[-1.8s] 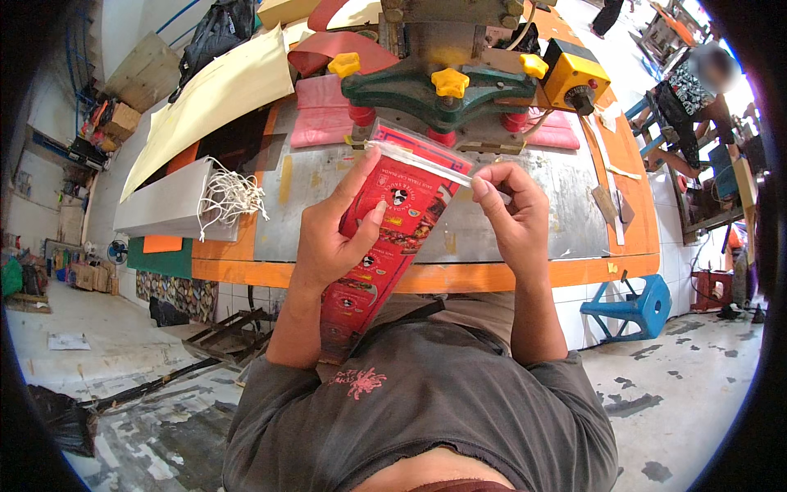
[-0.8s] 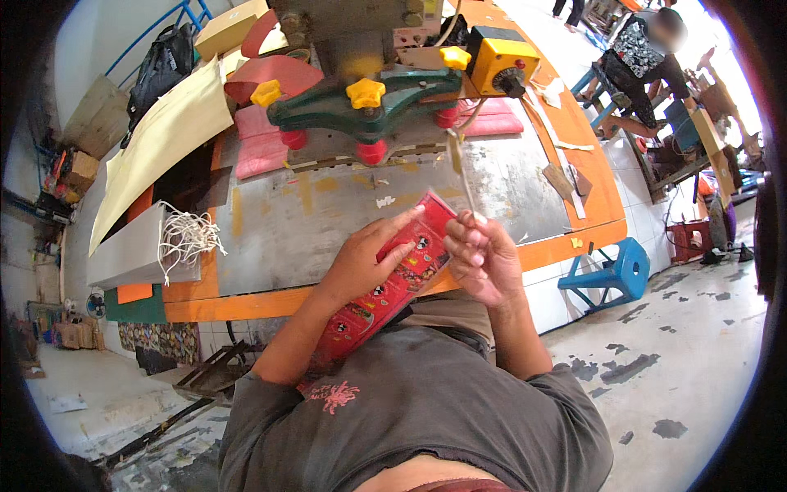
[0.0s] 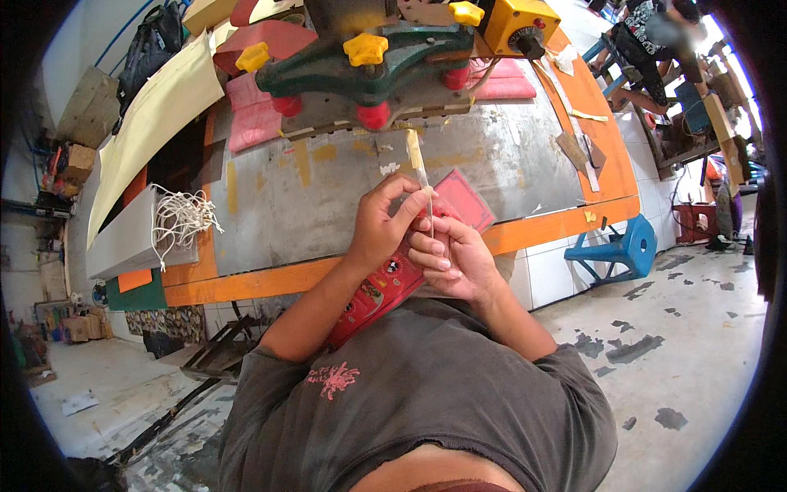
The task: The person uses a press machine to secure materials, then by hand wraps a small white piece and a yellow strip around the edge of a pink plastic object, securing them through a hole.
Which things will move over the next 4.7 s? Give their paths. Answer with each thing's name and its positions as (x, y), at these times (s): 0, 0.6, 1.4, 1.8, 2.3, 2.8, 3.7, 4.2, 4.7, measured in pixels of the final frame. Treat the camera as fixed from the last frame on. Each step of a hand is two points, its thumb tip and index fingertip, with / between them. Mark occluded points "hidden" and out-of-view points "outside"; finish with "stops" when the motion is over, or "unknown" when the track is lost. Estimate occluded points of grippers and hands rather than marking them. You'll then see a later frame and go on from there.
thin white strip: (427, 194) (436, 222) (436, 220) (437, 215) (440, 215) (440, 218) (440, 209) stops
short yellow tape piece: (414, 150) (444, 162) (462, 164) (474, 155) (538, 134) (553, 151) stops
left hand: (422, 195)/(428, 197) (435, 216)/(437, 186) (434, 220)/(440, 194) (434, 214)/(442, 196) (435, 221)/(441, 204) (439, 222)/(437, 215) (441, 219)/(432, 221) stops
right hand: (437, 217)/(433, 227) (441, 193)/(454, 174) (473, 160)/(481, 158) (487, 144)/(492, 144) (557, 131)/(559, 128) (498, 163)/(488, 158) (473, 164)/(475, 172) (478, 162)/(480, 169) (480, 160)/(482, 167)

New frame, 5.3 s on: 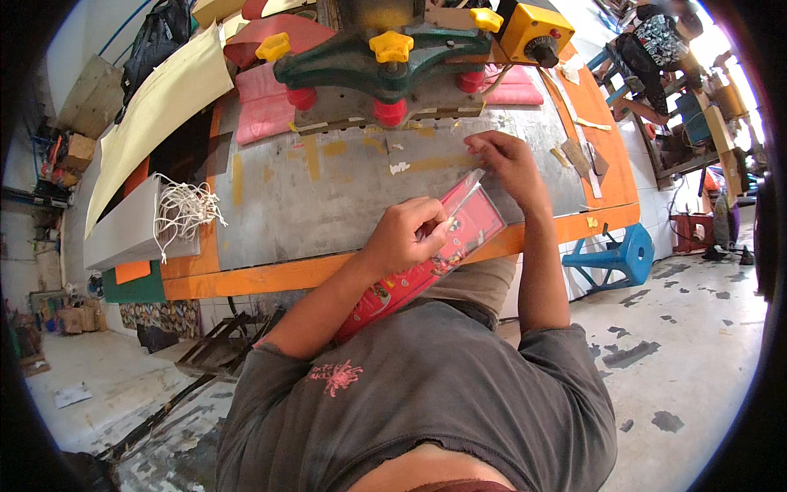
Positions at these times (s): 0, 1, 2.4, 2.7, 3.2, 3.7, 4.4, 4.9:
red printed plastic sleeve: (412, 268) (372, 279) (381, 279) (396, 271) (409, 258) stops
thin white strip: (451, 212) (428, 259) (445, 261) (434, 256) (445, 239) (455, 224) (575, 125) hidden
long curved yellow tape strip: hidden (388, 134) (379, 182) (410, 170) (538, 172) stops
left hand: (449, 227)/(441, 227) (417, 272)/(411, 271) (431, 275)/(429, 271) (420, 271)/(419, 270) (430, 255)/(429, 251) (432, 248)/(429, 245) (433, 238)/(425, 239) (429, 230)/(424, 233)
right hand: (480, 142)/(472, 140) (400, 146)/(410, 144) (380, 183)/(390, 180) (414, 175)/(421, 174) (550, 151)/(551, 141) (463, 236)/(463, 224) (581, 106)/(589, 99) (513, 43)/(520, 44)

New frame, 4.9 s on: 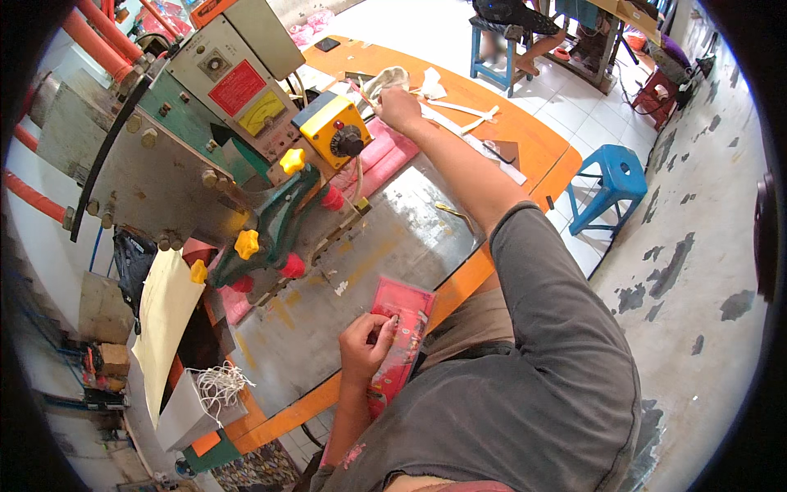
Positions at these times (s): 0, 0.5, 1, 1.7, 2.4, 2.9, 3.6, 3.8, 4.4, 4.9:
red printed plastic sleeve: (391, 351) (388, 352) (385, 357) (376, 373) (372, 379) (375, 377) (375, 380) (376, 379) (376, 378) (386, 365)
red strip with yellow tape: (366, 96) (355, 86) (409, 102) (449, 297) (424, 321) (410, 337) (390, 309) (390, 303) (388, 301) (446, 283)
left hand: (392, 321)/(390, 324) (396, 322)/(392, 326) (402, 324)/(397, 324) (370, 315)/(388, 313) (366, 310)/(371, 307) (363, 308)/(364, 311) (385, 312)/(382, 310) (387, 314)/(385, 313) (396, 316)/(391, 313) (396, 303)/(384, 281)
right hand: (378, 108)/(384, 103) (375, 102)/(378, 102) (427, 112)/(419, 109) (406, 305)/(406, 294) (399, 300)/(395, 304) (402, 333)/(402, 323) (385, 304)/(388, 299) (383, 297)/(386, 292) (385, 293)/(387, 291) (454, 281)/(452, 285)

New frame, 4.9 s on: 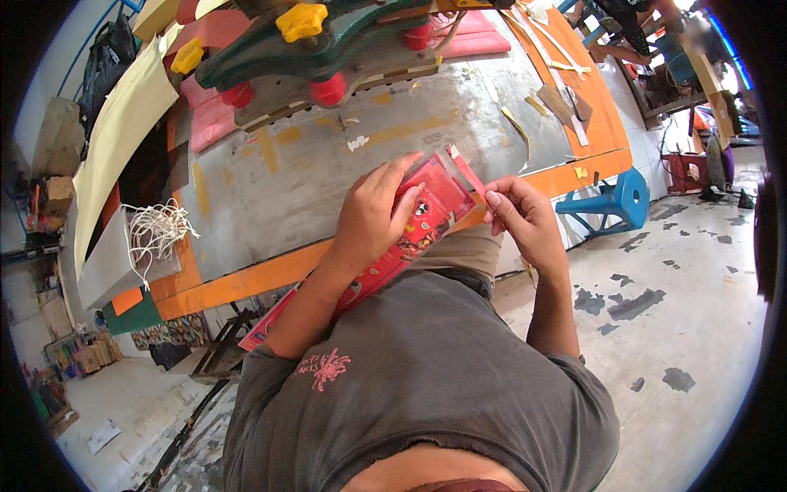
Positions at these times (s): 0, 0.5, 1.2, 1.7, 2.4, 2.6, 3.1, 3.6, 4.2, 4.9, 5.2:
red printed plastic sleeve: (379, 256) (378, 252) (387, 241) (390, 241) (383, 232) (384, 233) (383, 233) (387, 236) (386, 235) (398, 242) (400, 240)
red strip with yellow tape: (482, 191) (469, 194) (461, 193) (462, 192) (462, 188) (464, 187) (463, 187) (478, 181) (514, 179) (444, 160) (435, 160)
left hand: (420, 187)/(419, 156) (418, 183)/(425, 149) (425, 164)/(423, 152) (428, 153)/(420, 151) (408, 137)/(404, 139) (405, 136)/(400, 137) (401, 136)/(396, 137) (417, 156)/(413, 136) (422, 172)/(420, 131) (425, 169)/(437, 156) (422, 169)/(430, 160)
right hand: (494, 194)/(486, 196) (476, 195)/(474, 207) (466, 194)/(468, 205) (465, 193)/(467, 202) (470, 198)/(472, 202) (474, 197)/(472, 200) (474, 196)/(470, 197) (493, 193)/(494, 197) (530, 190)/(533, 199) (458, 178)/(461, 168) (456, 181)/(453, 167)

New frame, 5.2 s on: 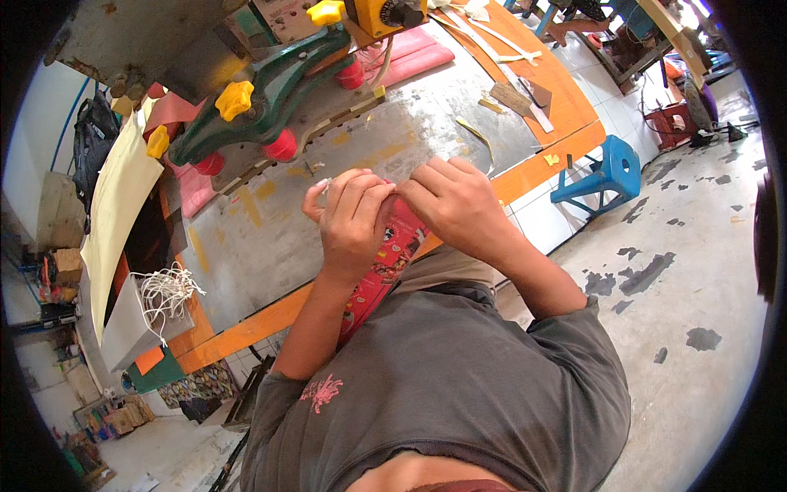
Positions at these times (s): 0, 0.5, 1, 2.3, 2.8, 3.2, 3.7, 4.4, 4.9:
red printed plastic sleeve: (379, 268) (378, 267) (373, 268) (366, 273) (364, 273) (367, 270) (365, 265) stops
red strip with yellow tape: (396, 187) (394, 185) (388, 185) (381, 192) (378, 191) (386, 181) (380, 173) (375, 171) (380, 154)
left hand: (387, 197)/(391, 188) (387, 200)/(389, 196) (386, 201)/(386, 198) (379, 197)/(377, 197) (379, 198)/(377, 199) (380, 191)/(379, 188) (376, 185)/(372, 175) (369, 184)/(367, 176) (363, 180)/(357, 173)
right hand: (419, 202)/(413, 189) (417, 207)/(419, 198) (414, 209)/(404, 191) (391, 203)/(398, 191) (386, 194)/(396, 189) (393, 183)/(399, 176) (387, 163)/(393, 167) (393, 179)/(394, 169) (395, 180)/(385, 165)

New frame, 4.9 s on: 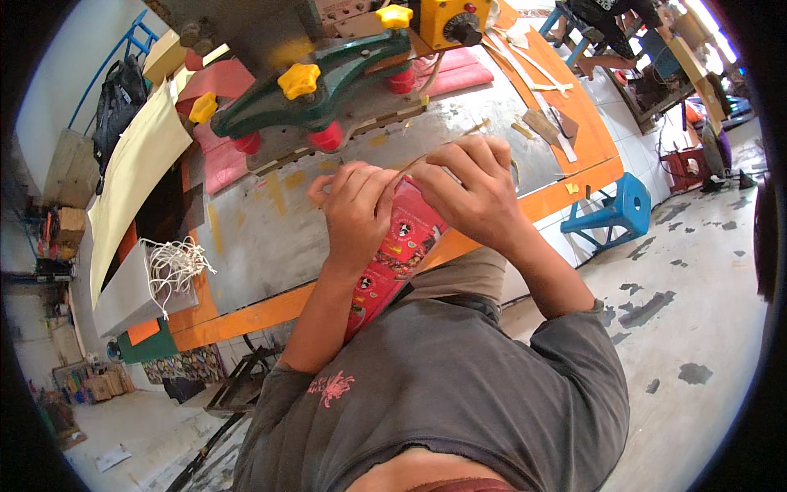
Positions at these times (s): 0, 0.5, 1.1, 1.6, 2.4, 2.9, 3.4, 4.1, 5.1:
red strip with yellow tape: (418, 160) (412, 154) (401, 152) (414, 150) (405, 156) (413, 157) (421, 162) (415, 171) (415, 189)
left hand: (396, 182)/(392, 175) (394, 185)/(391, 175) (393, 184)/(391, 177) (394, 188)/(396, 177) (395, 195)/(397, 184) (398, 192)/(397, 186) (402, 187)/(398, 181) (406, 195)/(404, 186) (407, 201)/(407, 195)
right hand: (430, 186)/(424, 170) (421, 178)/(420, 161) (409, 184)/(411, 171) (416, 186)/(416, 172) (408, 181)/(413, 181) (420, 175)/(423, 175) (446, 183)/(432, 165) (429, 189)/(423, 174) (420, 196)/(432, 188)

